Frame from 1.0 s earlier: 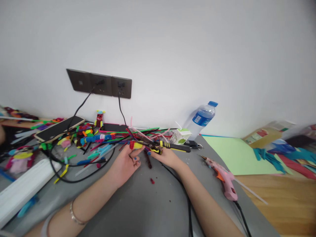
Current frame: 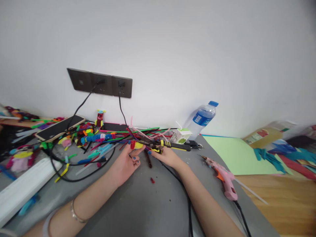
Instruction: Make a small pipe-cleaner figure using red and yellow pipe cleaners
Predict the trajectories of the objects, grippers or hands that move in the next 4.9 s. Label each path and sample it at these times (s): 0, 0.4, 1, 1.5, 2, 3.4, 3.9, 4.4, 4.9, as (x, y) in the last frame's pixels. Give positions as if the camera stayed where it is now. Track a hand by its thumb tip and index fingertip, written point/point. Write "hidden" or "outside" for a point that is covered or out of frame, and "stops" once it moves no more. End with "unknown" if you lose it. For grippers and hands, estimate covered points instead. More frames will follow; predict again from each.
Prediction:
black and yellow scissors: (159, 144) (158, 144) (158, 144) (158, 144) (159, 141) (159, 141) (159, 141) (159, 145) (163, 137)
left hand: (131, 143)/(138, 145) (130, 144)/(135, 147) (130, 143)/(136, 146) (131, 143)/(137, 145) (131, 143)/(139, 144) (136, 140)/(140, 144) (136, 140)/(140, 145) (132, 140)/(139, 144) (137, 143)/(135, 136)
right hand: (149, 152)/(150, 153) (149, 152)/(151, 154) (150, 152)/(149, 152) (149, 152)/(152, 156) (151, 148)/(156, 155) (150, 151)/(156, 156) (150, 151)/(157, 156) (150, 153)/(152, 155) (155, 143)/(158, 151)

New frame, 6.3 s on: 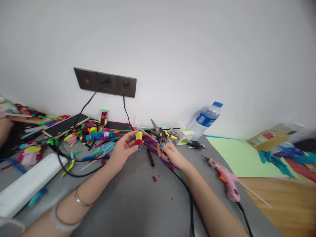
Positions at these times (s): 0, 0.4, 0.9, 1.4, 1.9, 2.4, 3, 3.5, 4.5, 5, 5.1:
black and yellow scissors: (162, 136) (157, 141) (158, 140) (156, 142) (157, 141) (156, 141) (157, 142) stops
right hand: (159, 144)/(159, 158) (154, 148)/(158, 161) (155, 148)/(159, 161) (153, 149)/(158, 162) (153, 149)/(159, 162) (154, 149)/(158, 162) (153, 150)/(159, 163) (153, 151)/(158, 165) (152, 152)/(159, 165) stops

